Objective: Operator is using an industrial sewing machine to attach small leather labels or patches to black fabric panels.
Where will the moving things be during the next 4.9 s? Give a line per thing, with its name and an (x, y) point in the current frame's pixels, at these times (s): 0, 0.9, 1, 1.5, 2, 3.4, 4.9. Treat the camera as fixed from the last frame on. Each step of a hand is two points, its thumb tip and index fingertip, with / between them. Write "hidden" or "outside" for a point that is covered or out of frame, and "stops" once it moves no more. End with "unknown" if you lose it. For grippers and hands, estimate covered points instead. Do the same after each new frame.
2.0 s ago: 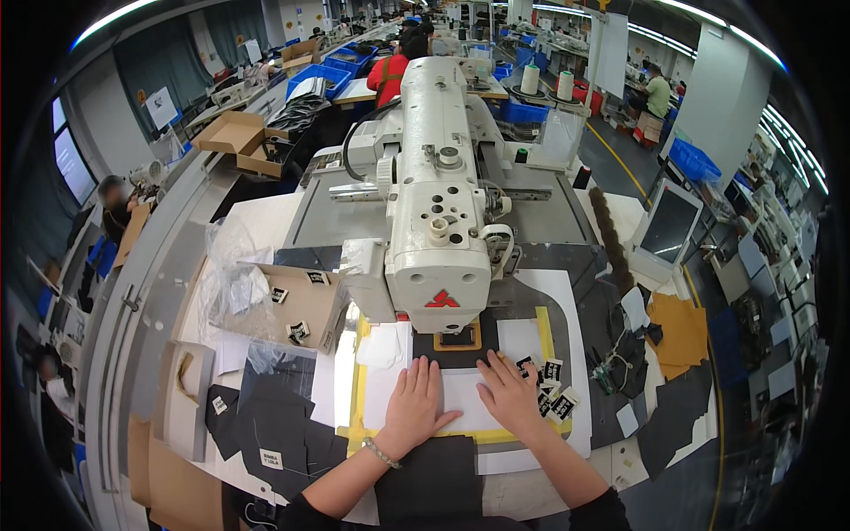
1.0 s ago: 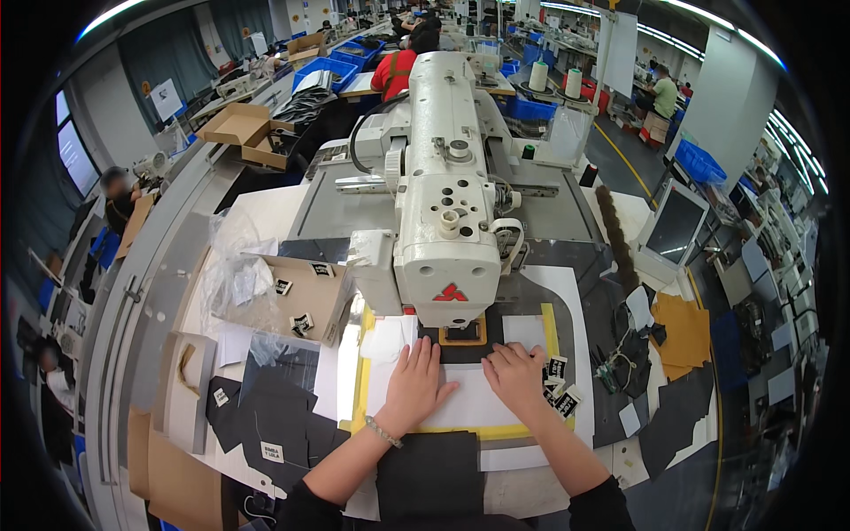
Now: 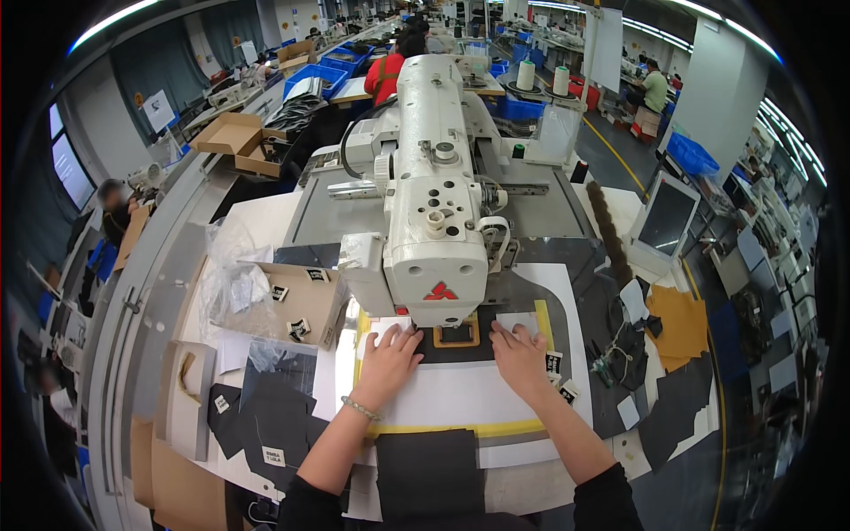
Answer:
small white printed label: hidden (543, 356) (542, 354) (457, 347) (454, 332) (447, 337) (446, 333)
left hand: (419, 357)/(418, 334) (431, 387)/(434, 356) (436, 392)/(437, 359) (447, 357)/(449, 349) (443, 359)/(451, 346) (448, 368)/(434, 326) (444, 351)/(428, 323)
right hand: (498, 346)/(496, 338) (533, 362)/(537, 354) (529, 361)/(536, 354) (469, 356)/(471, 352) (470, 342)/(466, 337) (460, 358)/(453, 338) (461, 354)/(456, 336)

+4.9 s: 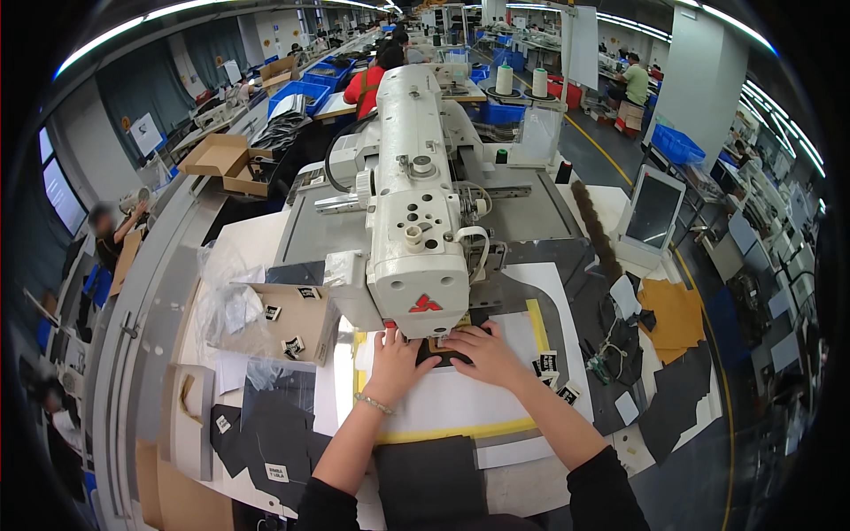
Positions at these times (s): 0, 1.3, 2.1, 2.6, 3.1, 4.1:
left hand: (438, 361)/(420, 334) (426, 374)/(425, 351) (422, 364)/(435, 350) (421, 365)/(436, 349) (412, 351)/(432, 339) (416, 373)/(416, 375)
right hand: (455, 362)/(449, 345) (447, 382)/(440, 363) (449, 379)/(448, 363) (448, 381)/(450, 376) (448, 369)/(452, 367) (474, 393)/(473, 382)

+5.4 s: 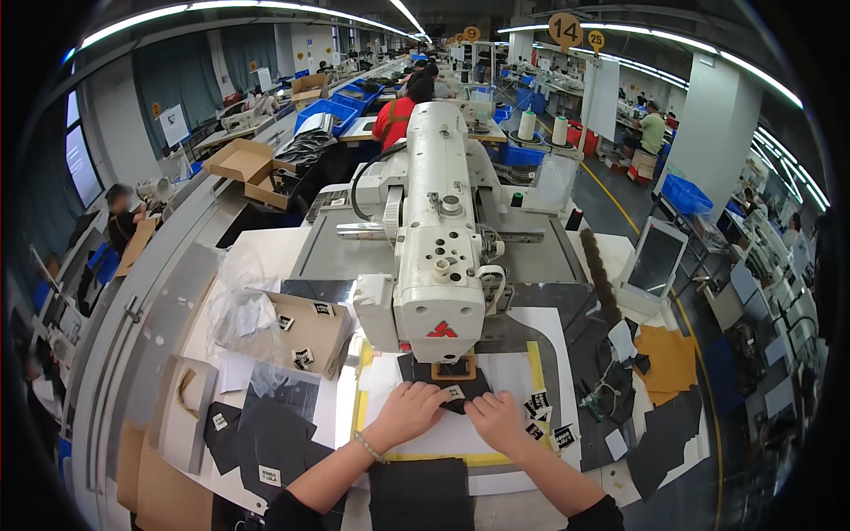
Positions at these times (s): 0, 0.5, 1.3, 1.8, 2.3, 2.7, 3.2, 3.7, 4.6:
black fabric panel: (445, 382) (433, 429) (424, 450) (419, 454) (423, 455) (422, 455) (418, 443) (372, 427) (347, 467)
small white printed label: (453, 393) (447, 448) (437, 456) (437, 457) (443, 457) (443, 456) (419, 448) (389, 437) (337, 481)
thread snips on a cord: (592, 404) (592, 404) (536, 387) (504, 390) (456, 408) (456, 405) (459, 397) (534, 379) (585, 385)
left hand: (434, 409)/(444, 396) (436, 474)/(451, 467) (438, 493)/(449, 486) (440, 494)/(451, 488) (446, 495)/(456, 488) (446, 495)/(455, 490) (410, 462)/(409, 457) (332, 451)/(332, 446) (330, 460)/(323, 441)
right hand: (474, 415)/(474, 412) (492, 447)/(492, 431) (533, 398)/(533, 381) (502, 397)/(515, 388) (465, 410)/(465, 405) (467, 407)/(464, 403) (469, 402)/(468, 398) (528, 387)/(537, 378) (584, 388)/(590, 373)

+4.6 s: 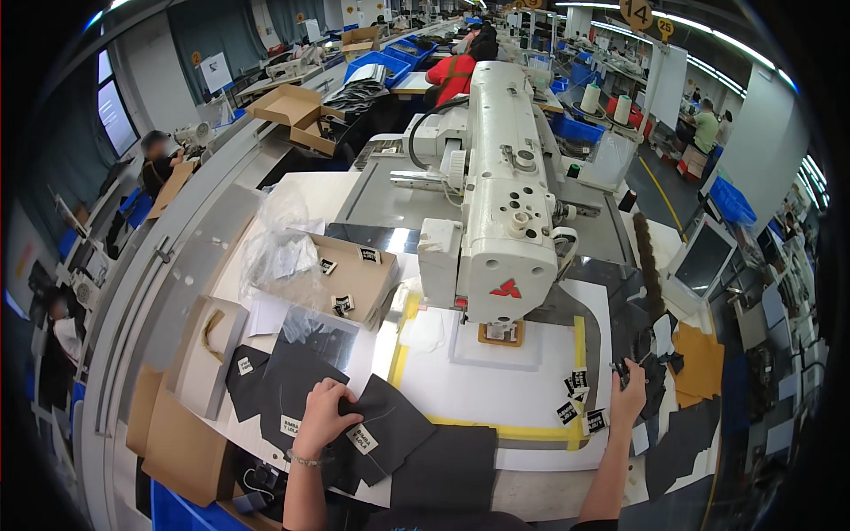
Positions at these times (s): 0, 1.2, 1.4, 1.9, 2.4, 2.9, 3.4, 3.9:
black fabric panel: (381, 427) (312, 399) stops
small white printed label: (361, 438) hidden hidden hidden hidden (303, 422) stops
thin white backing sheet: hidden (423, 322) (424, 320) (428, 318) (417, 320) (466, 367) (497, 361) (500, 366)
left hand: (356, 415)/(352, 395) (432, 325)/(436, 313) (434, 325)/(438, 313) (430, 325)/(438, 318) (420, 322)/(420, 316) (452, 367)/(450, 366) (482, 379)/(493, 368) (476, 376)/(489, 365)
right hand: (618, 376)/(626, 361) (621, 390)/(634, 377) (622, 392)/(636, 377) (620, 393)/(637, 374) (624, 388)/(638, 369) (478, 378)/(480, 370) (508, 370)/(508, 362) (498, 391)/(498, 383)

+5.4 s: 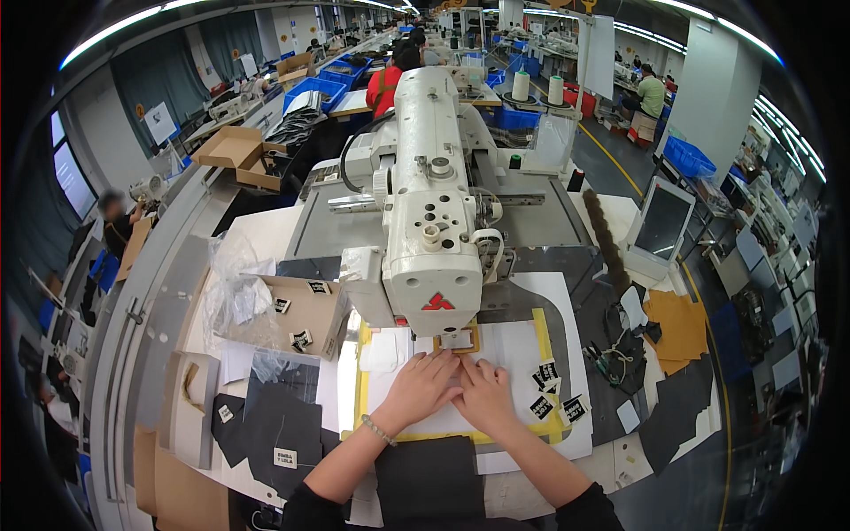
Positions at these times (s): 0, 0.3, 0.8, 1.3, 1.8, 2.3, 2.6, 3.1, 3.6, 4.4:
black fabric panel: (428, 478) (428, 478) (428, 478) (428, 478) (430, 480) (432, 481) (432, 477) (497, 393) (522, 363) (458, 346)
left hand: (458, 389)/(456, 362) (471, 385)/(461, 347) (473, 381)/(461, 348) (442, 382)/(451, 364) (453, 457)/(458, 434) (450, 456)/(454, 438) (443, 453)/(447, 445) (482, 394)/(483, 364) (472, 387)/(482, 379) (425, 373)/(432, 363)
right hand: (453, 393)/(459, 362) (453, 391)/(456, 365) (452, 394)/(454, 366) (465, 408)/(464, 383) (490, 464)/(475, 453) (490, 473)/(471, 455) (488, 473)/(472, 456) (525, 403)/(542, 361) (542, 382)/(561, 343) (493, 363)/(506, 322)

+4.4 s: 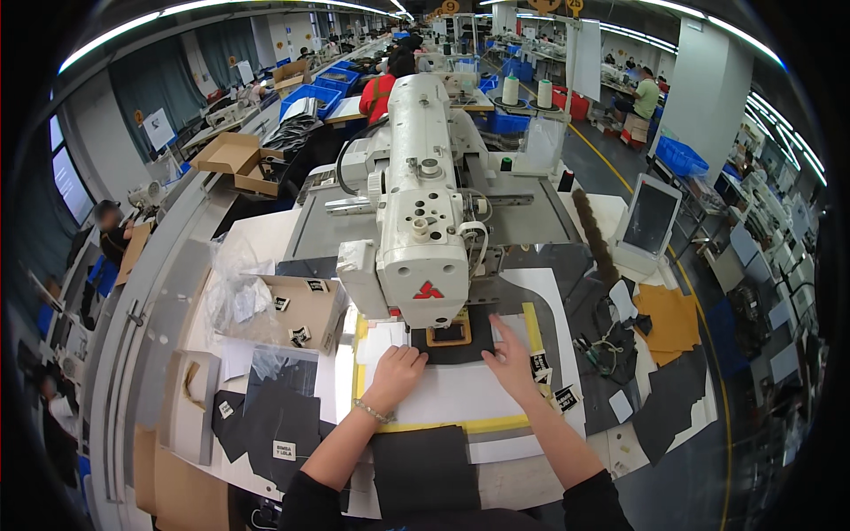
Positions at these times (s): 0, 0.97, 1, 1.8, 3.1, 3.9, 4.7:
small white printed label: hidden hidden hidden hidden hidden (494, 357) (446, 336)
left hand: (420, 366)/(426, 357) (419, 375)/(409, 364) (419, 374)/(409, 364) (419, 375)/(417, 355) (426, 394)/(421, 366) (446, 391)/(444, 361) (444, 365)/(447, 351)
right hand: (486, 356)/(497, 316) (485, 367)/(484, 354) (485, 367)/(484, 355) (483, 374)/(484, 358) (489, 374)/(485, 361) (502, 356)/(507, 353) (458, 339)/(454, 335)

